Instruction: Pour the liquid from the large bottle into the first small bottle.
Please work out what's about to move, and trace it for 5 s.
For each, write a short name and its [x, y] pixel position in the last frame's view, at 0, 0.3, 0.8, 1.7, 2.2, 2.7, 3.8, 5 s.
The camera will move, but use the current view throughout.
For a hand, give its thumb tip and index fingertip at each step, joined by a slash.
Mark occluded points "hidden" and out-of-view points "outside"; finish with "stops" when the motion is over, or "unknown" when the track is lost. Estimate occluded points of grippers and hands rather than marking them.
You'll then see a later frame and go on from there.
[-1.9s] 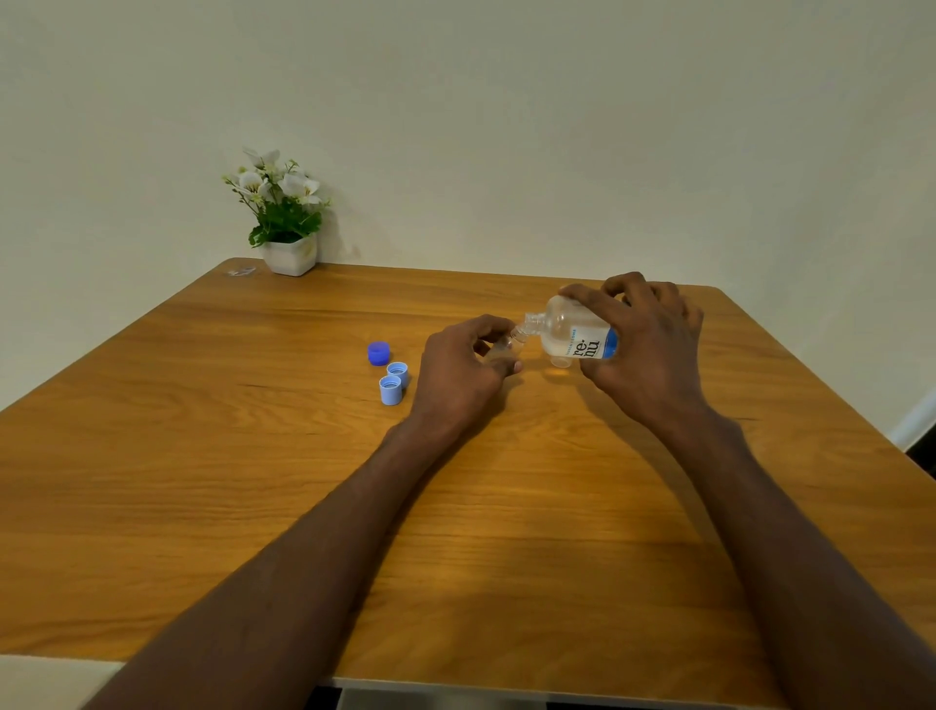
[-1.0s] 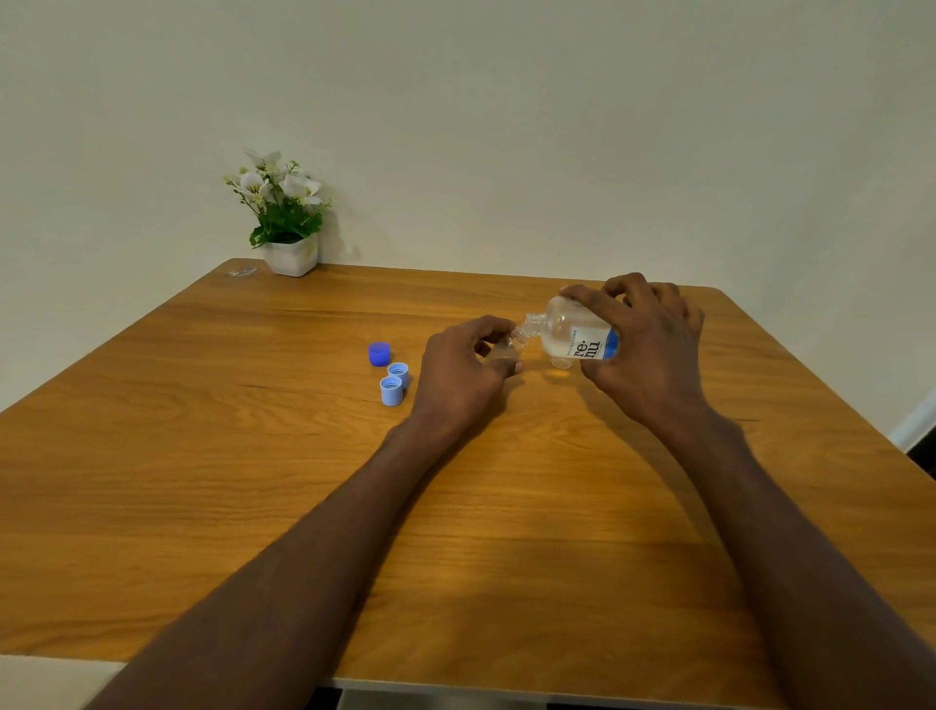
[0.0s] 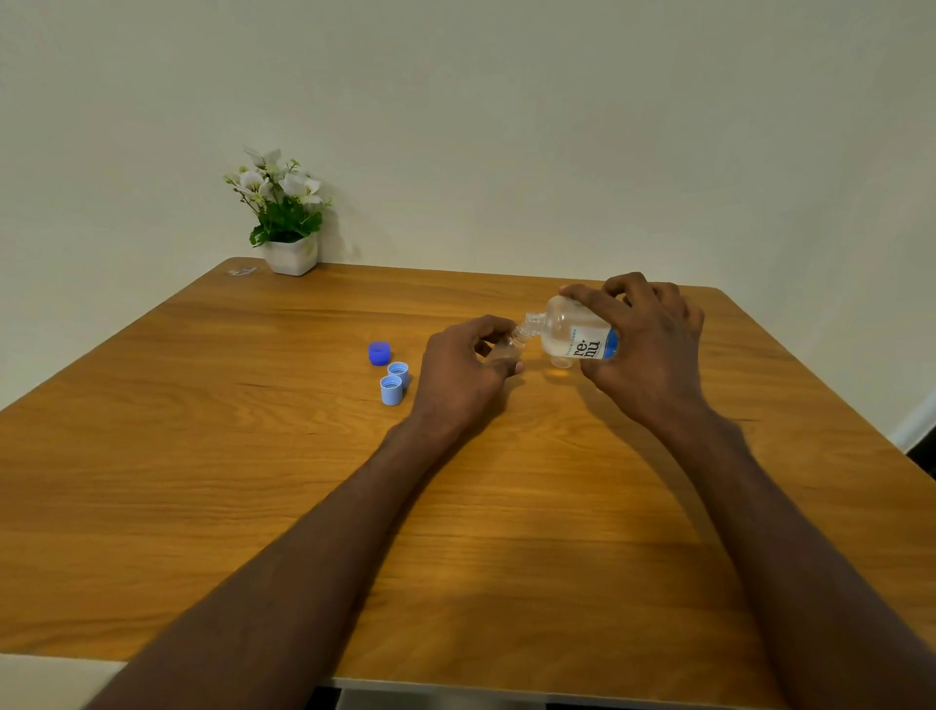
large clear Renu bottle: [592, 331] [593, 330] [593, 330] [594, 328] [594, 328] [594, 327] [593, 327] [599, 307]
left hand: [519, 359]/[511, 321] [520, 359]/[512, 321] [520, 358]/[512, 322] [521, 357]/[513, 322] [520, 357]/[515, 324] [519, 356]/[514, 322] [520, 358]/[515, 324] [514, 331]/[501, 308]
right hand: [581, 359]/[576, 286] [579, 360]/[577, 284] [582, 359]/[578, 285] [582, 358]/[579, 285] [584, 359]/[579, 285] [584, 359]/[579, 284] [583, 356]/[578, 284] [561, 305]/[612, 260]

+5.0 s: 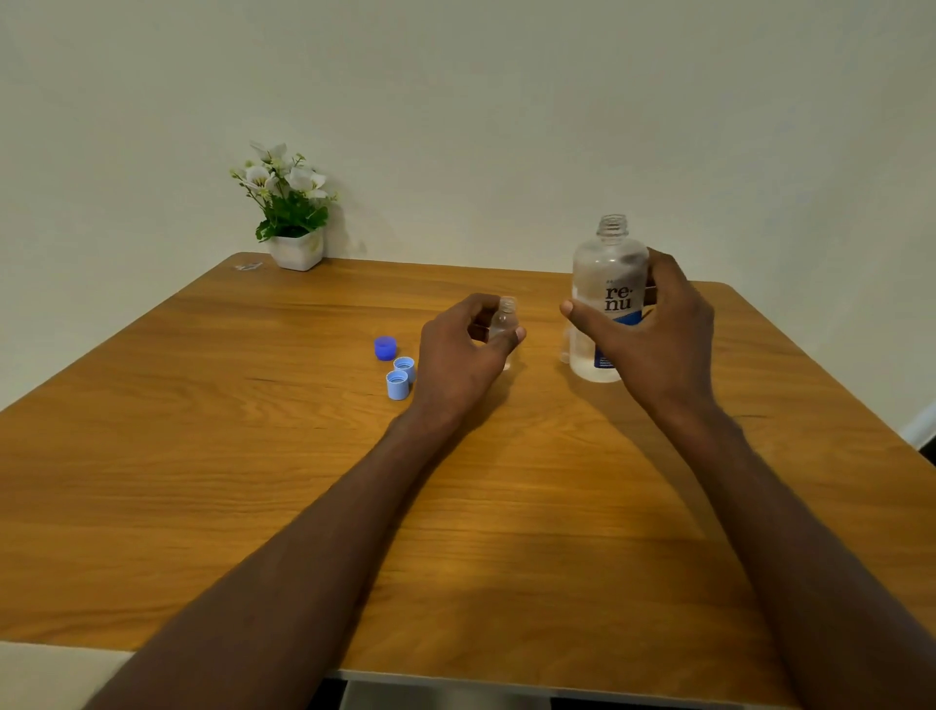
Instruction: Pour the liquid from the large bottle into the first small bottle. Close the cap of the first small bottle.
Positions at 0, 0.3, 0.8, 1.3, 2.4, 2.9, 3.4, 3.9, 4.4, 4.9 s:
large clear Renu bottle: [607, 302] [571, 323] [560, 332] [533, 328] stops
small clear bottle: [502, 326] [482, 314] [465, 307] [373, 313] [369, 322] [406, 339] [412, 348] stops
light blue cap: [398, 385] [398, 385] [398, 385] [398, 385] [427, 317] [430, 301] [424, 314] stops
left hand: [521, 326]/[507, 303] [504, 311]/[481, 289] [487, 303]/[468, 281] [391, 310]/[379, 289] [385, 323]/[376, 300] [423, 340]/[412, 306] [431, 349]/[423, 312] stops
right hand: [569, 299]/[620, 254] [534, 323]/[587, 273] [510, 346]/[588, 262] [530, 282]/[529, 259] [419, 332]/[419, 299] [443, 297]/[425, 270] [434, 314]/[420, 282] [428, 317]/[425, 281] [420, 322]/[430, 275] [423, 317]/[437, 256]

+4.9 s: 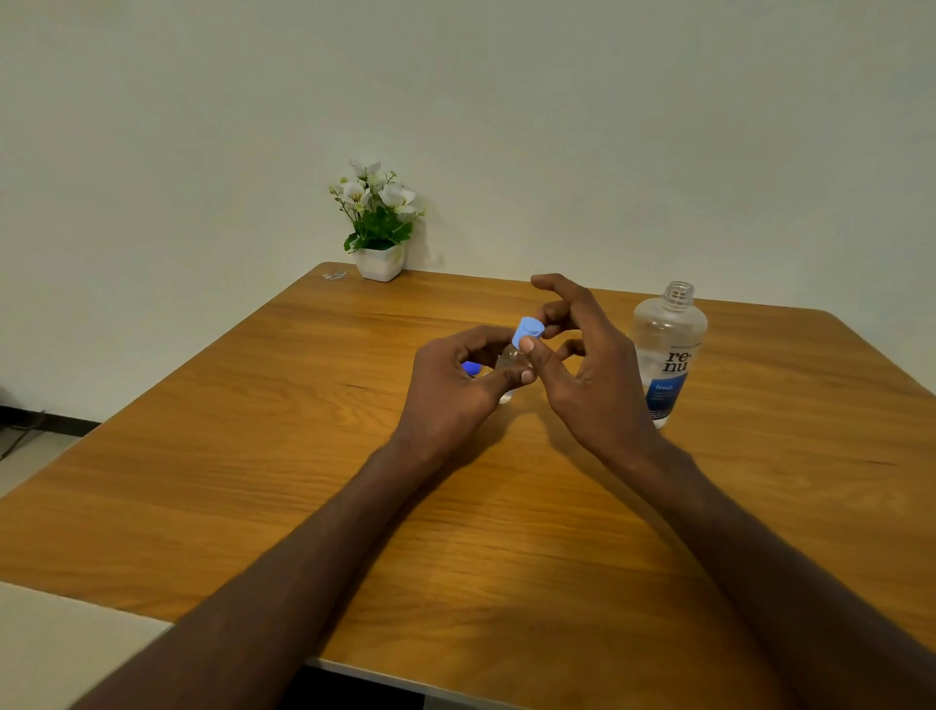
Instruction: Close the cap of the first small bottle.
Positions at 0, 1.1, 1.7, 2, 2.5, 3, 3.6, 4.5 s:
small clear bottle: [509, 366] [508, 366] [508, 366] [507, 366] [508, 368] [510, 367] [513, 368] [533, 385]
light blue cap: [528, 332] [529, 334] [527, 334] [526, 334] [529, 336] [530, 338] [533, 338] [577, 359]
left hand: [527, 366]/[522, 330] [526, 363]/[523, 332] [526, 359]/[520, 329] [528, 364]/[522, 332] [530, 360]/[528, 334] [529, 366]/[527, 338] [530, 366]/[528, 341] [559, 389]/[555, 354]
right hand: [525, 336]/[544, 276] [521, 342]/[543, 284] [519, 347]/[541, 279] [527, 344]/[536, 281] [519, 346]/[524, 301] [517, 337]/[534, 330] [522, 340]/[530, 314] [561, 321]/[563, 356]

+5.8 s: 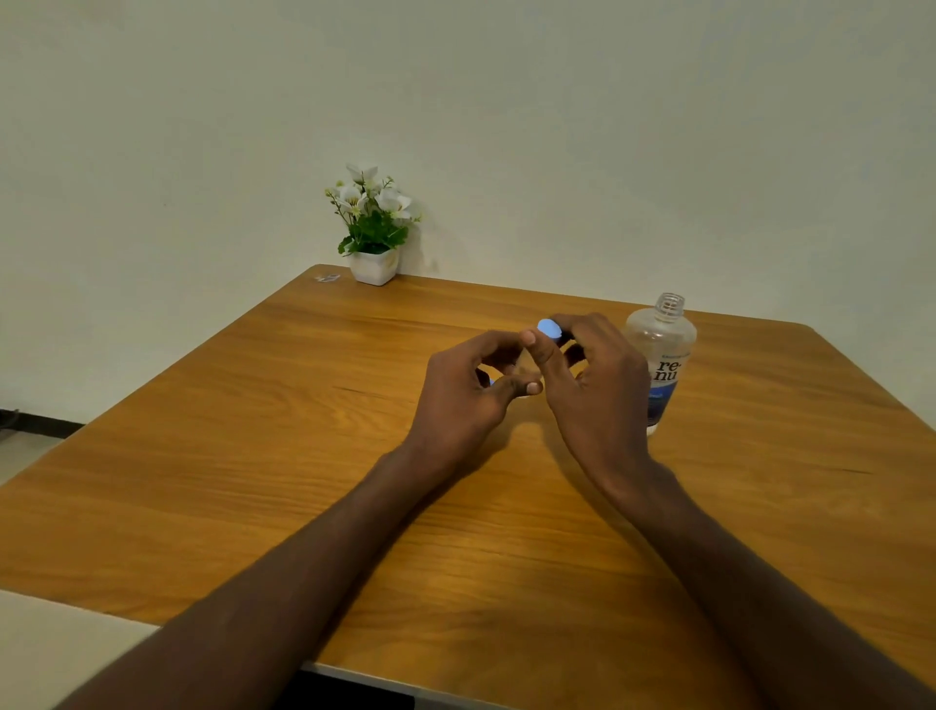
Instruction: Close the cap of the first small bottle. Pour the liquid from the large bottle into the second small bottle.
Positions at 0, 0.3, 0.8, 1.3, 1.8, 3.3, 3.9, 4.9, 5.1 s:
large clear Renu bottle: [663, 360] [663, 360] [663, 360] [663, 360] [663, 360] [737, 348] [739, 347] [729, 339] [722, 340]
small clear bottle: [524, 369] [531, 367] [503, 412] stops
light blue cap: [548, 331] [545, 328] [510, 371] stops
small clear bottle: hidden hidden hidden hidden hidden [655, 356] [637, 341] stops
left hand: [531, 374]/[525, 337] [521, 365]/[509, 348] [466, 351]/[469, 344] [448, 353]/[474, 336] [527, 275]/[533, 251] [673, 355]/[658, 336] [653, 336]/[648, 318] [654, 344]/[646, 317] [658, 348]/[646, 318]
right hand: [531, 330]/[545, 316] [530, 339]/[545, 318] [485, 382]/[503, 366] [565, 309]/[566, 309] [662, 318]/[734, 295] [692, 334]/[749, 303] [687, 336]/[746, 297] [676, 367]/[718, 297] [675, 368]/[710, 296]

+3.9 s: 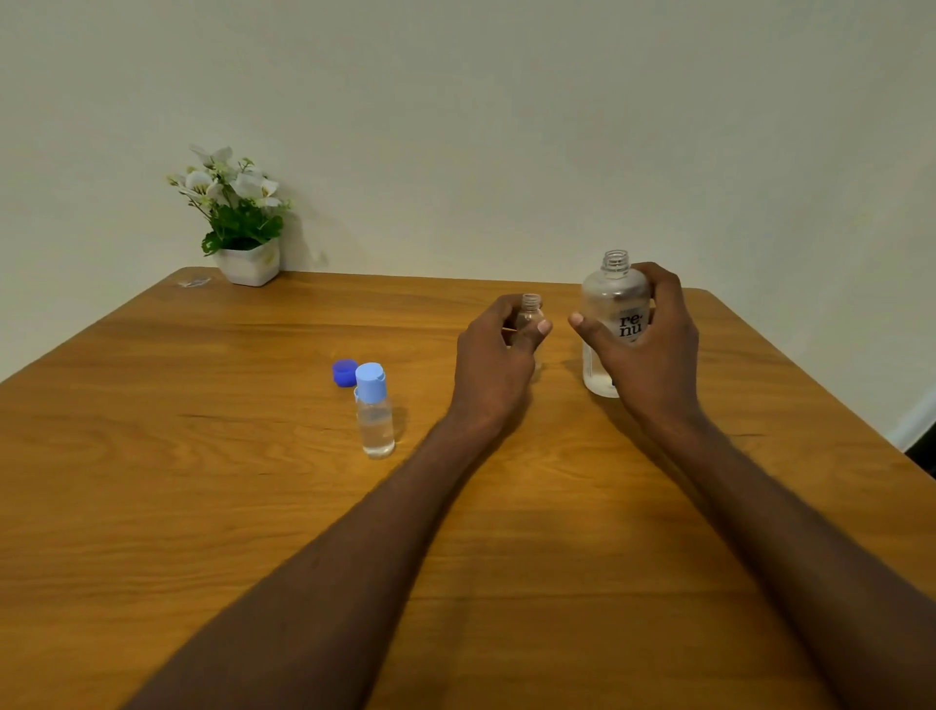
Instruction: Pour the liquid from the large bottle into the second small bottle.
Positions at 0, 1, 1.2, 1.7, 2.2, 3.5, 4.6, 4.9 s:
left hand: [542, 317]/[537, 298] [545, 326]/[535, 297] [549, 329]/[536, 298] [551, 333]/[536, 298] stops
right hand: [575, 314]/[631, 267] [572, 347]/[604, 269] [571, 349]/[597, 269] [580, 351]/[591, 270] [589, 352]/[591, 270] [600, 354]/[588, 271] stops

